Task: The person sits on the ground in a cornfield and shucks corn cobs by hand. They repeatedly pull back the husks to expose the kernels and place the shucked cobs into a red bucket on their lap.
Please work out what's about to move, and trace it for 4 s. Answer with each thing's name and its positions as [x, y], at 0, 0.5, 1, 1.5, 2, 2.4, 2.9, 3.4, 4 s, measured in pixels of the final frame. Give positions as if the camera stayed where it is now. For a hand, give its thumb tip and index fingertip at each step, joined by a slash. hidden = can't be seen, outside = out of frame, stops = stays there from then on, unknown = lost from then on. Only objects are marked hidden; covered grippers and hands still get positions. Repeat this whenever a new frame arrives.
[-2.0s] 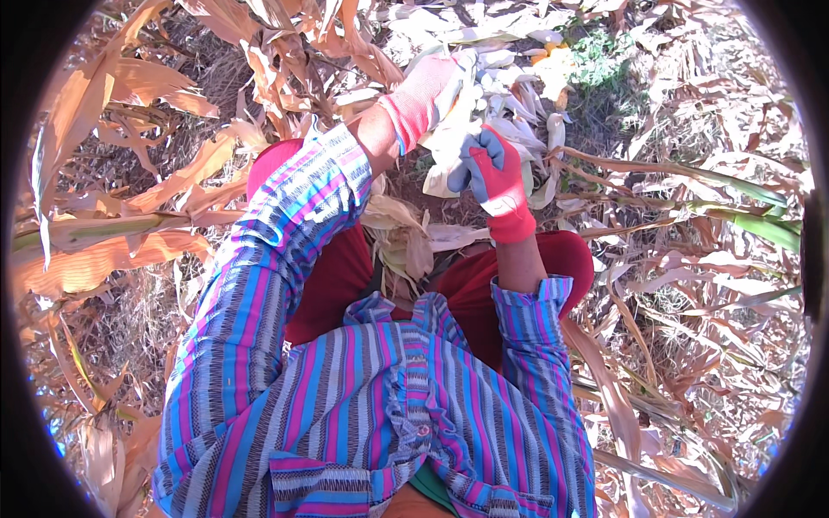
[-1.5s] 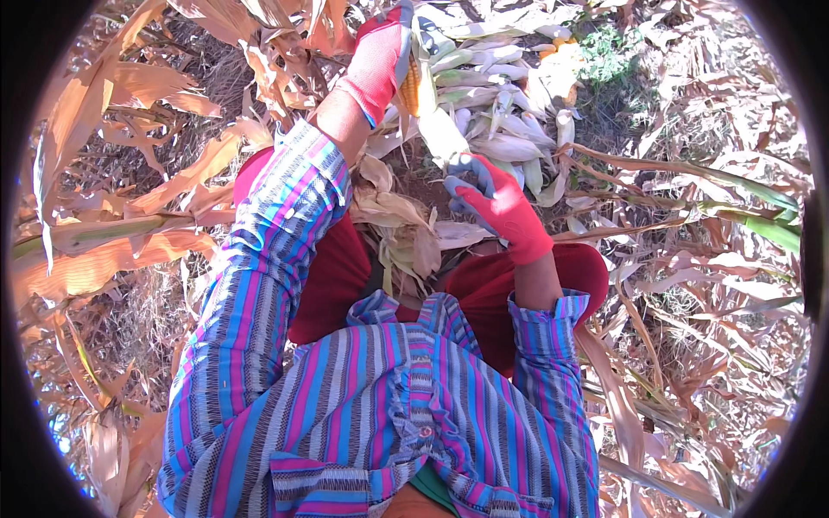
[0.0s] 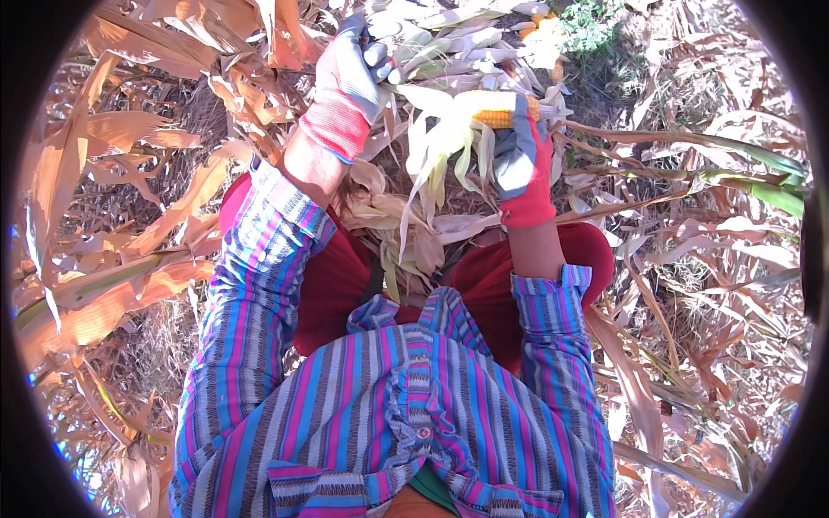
short yellow corn cob: [495, 110] [490, 128] [497, 120] [484, 123] [489, 128] [494, 133] [460, 57] [491, 136] [473, 182]
left hand: [378, 21]/[401, 32] [462, 78]/[445, 33] [461, 152]/[470, 93] [474, 151]/[465, 89] [462, 147]/[460, 127] [470, 177]/[479, 166] [466, 131]/[477, 128] [494, 184]/[491, 177] [474, 237]/[479, 214]
right hand: [511, 111]/[503, 100] [503, 121]/[513, 108] [512, 115]/[522, 105] [485, 122]/[500, 105] [549, 113]/[519, 103] [581, 121]/[555, 103] [533, 112]/[503, 119] [509, 119]/[515, 95] [468, 177]/[465, 132]

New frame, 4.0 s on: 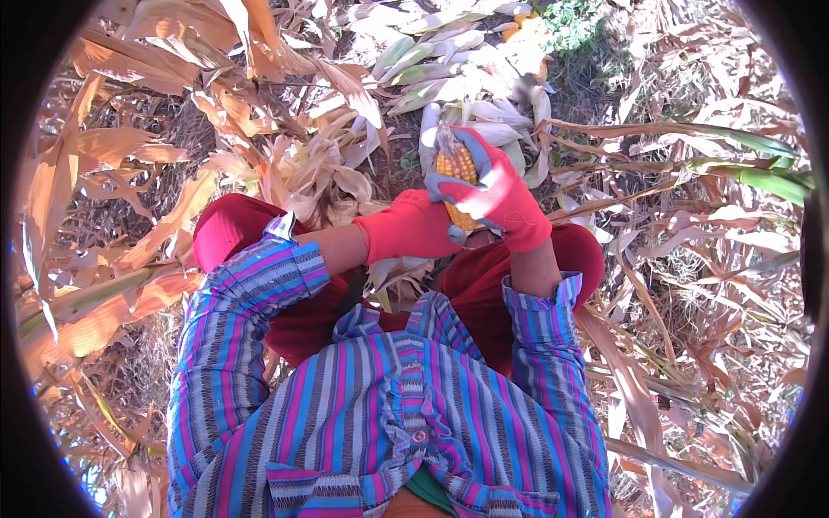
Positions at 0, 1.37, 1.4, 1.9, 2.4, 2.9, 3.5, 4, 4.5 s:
short yellow corn cob: [457, 184] [552, 64] stops
slender corn cob with mottled kernels: [429, 129] [429, 129] [429, 129] [430, 123] [383, 123] [450, 124] [490, 141] [491, 113] [412, 121]
loose pale yellow-green husk: hidden hidden hidden hidden [398, 180] [448, 221] [477, 193] [472, 182] hidden
left hand: [458, 241]/[462, 216] [396, 123]/[405, 58] [395, 121]/[405, 56] [385, 124]/[388, 58] [381, 138]/[394, 74] [417, 143]/[425, 96] [452, 171]/[456, 171] [455, 160]/[461, 133] [441, 85]/[442, 79]
right hand: [444, 181]/[440, 136] [478, 147]/[472, 153] [466, 150]/[464, 158] [418, 159]/[426, 165] [411, 146]/[405, 160] [507, 149]/[462, 156] [516, 122]/[501, 111] [522, 114]/[506, 112] [478, 137]/[470, 151]

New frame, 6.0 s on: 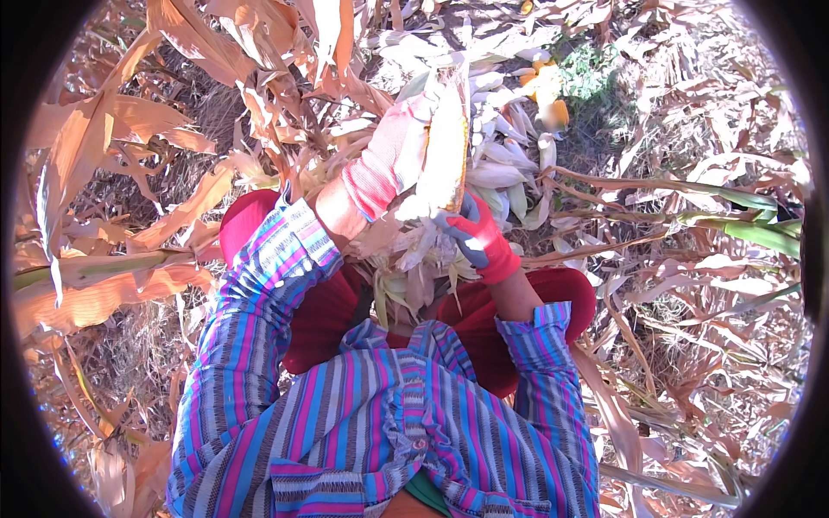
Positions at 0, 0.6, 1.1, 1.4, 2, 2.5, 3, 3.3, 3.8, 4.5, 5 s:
slender corn cob with mottled kernels: [447, 149] [430, 151] [457, 158] [551, 163] [534, 167] [505, 166] [474, 198] [554, 119] [539, 115] stops
left hand: [428, 90]/[452, 96] [413, 66]/[434, 92] [419, 69]/[424, 99] [465, 138]/[458, 164] [483, 208]/[487, 192] [472, 222]/[468, 212] [425, 295]/[451, 272] [449, 241]/[475, 196] [431, 151]/[455, 103] [435, 162]/[457, 112] [445, 190]/[461, 135]
right hand: [440, 217]/[432, 190] [432, 205]/[435, 165] [458, 163]/[440, 150] [568, 154]/[550, 140] [533, 159]/[538, 141] [508, 158]/[488, 157] [472, 185]/[463, 191] [543, 164]/[532, 159] [458, 240]/[457, 237] [479, 214]/[474, 223] [429, 225]/[437, 216]

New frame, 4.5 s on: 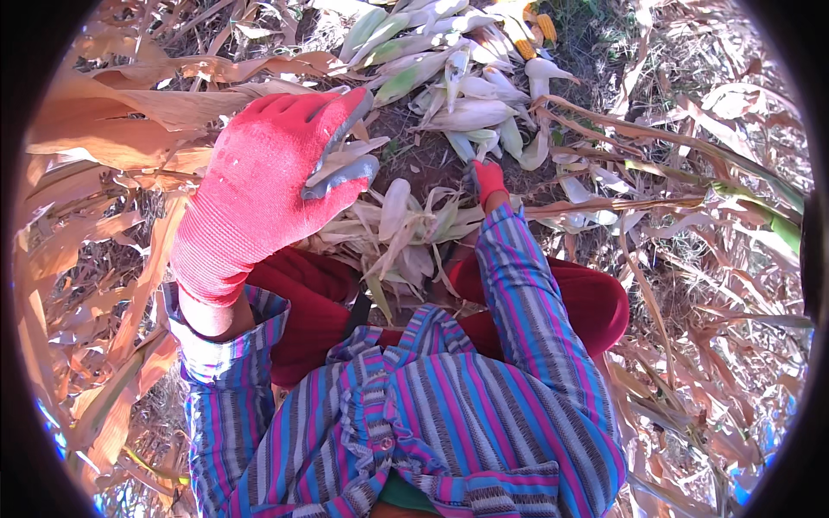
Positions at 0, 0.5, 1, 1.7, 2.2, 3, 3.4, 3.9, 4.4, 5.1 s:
large corn ear with pale husk: [473, 115] [473, 115] [472, 110] [477, 132] [421, 211] [359, 147] [276, 114] [230, 171] [257, 164] [257, 191]
left hand: [349, 173]/[364, 90] [374, 202]/[380, 119] [373, 207]/[376, 119] [407, 178]/[406, 109] [434, 198]/[445, 135] [391, 94]/[398, 79] [251, 39]/[268, 29] [276, 46]/[311, 31] [336, 95]/[347, 63] [313, 66]/[324, 52]
right hand: [469, 158]/[465, 167] [410, 186]/[419, 171] [463, 128]/[460, 98] [494, 118]/[496, 108] [481, 106]/[460, 98] [483, 103]/[453, 83] [459, 143]/[416, 193] [451, 128]/[401, 122] [374, 184]/[395, 132] [480, 99]/[430, 101]

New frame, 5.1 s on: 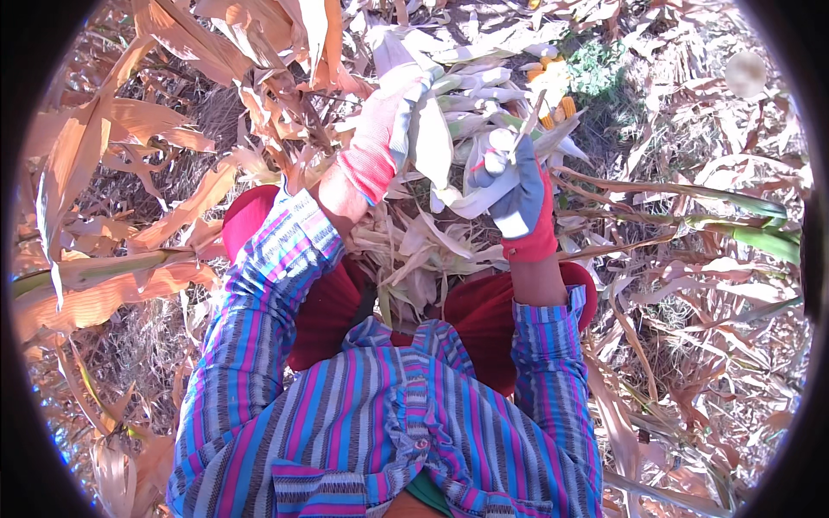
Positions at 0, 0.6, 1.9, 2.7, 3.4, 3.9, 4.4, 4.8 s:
large corn ear with pale husk: [425, 126] [425, 126] [474, 98] [509, 151] [450, 122] [476, 94] [510, 143] [503, 137]
left hand: [423, 86]/[428, 80] [420, 74]/[429, 76] [469, 156]/[463, 129] [483, 204]/[488, 146] [440, 102]/[459, 104] [466, 142]/[456, 109] [476, 189]/[459, 119] [478, 186]/[474, 128]
right hand: [532, 141]/[499, 135] [493, 166]/[460, 163] [488, 172]/[487, 158] [563, 143]/[555, 142] [615, 165]/[593, 183] [529, 144]/[524, 129] [529, 145]/[525, 148] [460, 216]/[463, 188]

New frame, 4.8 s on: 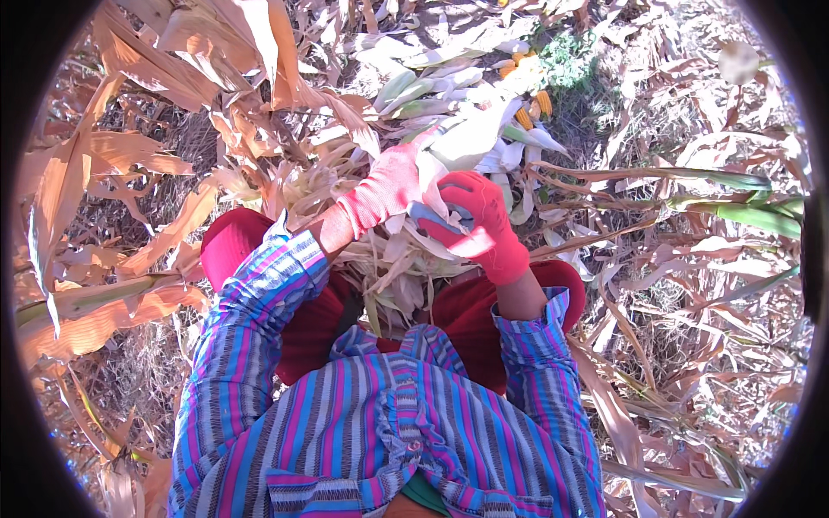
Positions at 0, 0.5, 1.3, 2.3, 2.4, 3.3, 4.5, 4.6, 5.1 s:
large corn ear with pale husk: [469, 136] [475, 166] [522, 158] [498, 174] [491, 172] [485, 193] [461, 183] [539, 178] [566, 177]
long pale husk leaf: hidden hidden hidden hidden hidden hidden [351, 91] [276, 12] hidden
left hand: [448, 188]/[439, 130] [458, 194]/[460, 145] [443, 288]/[468, 264] [471, 251]/[471, 252] [468, 252]/[469, 253] [422, 200]/[437, 176] [300, 79]/[319, 58] [249, 72]/[259, 66] [429, 229]/[450, 183]
right hand: [430, 220]/[429, 192] [507, 150]/[484, 131] [558, 135]/[550, 127] [528, 154]/[503, 129] [516, 160]/[495, 133] [496, 155]/[470, 160] [473, 208]/[464, 166] [547, 186]/[521, 165] [588, 172]/[554, 158]

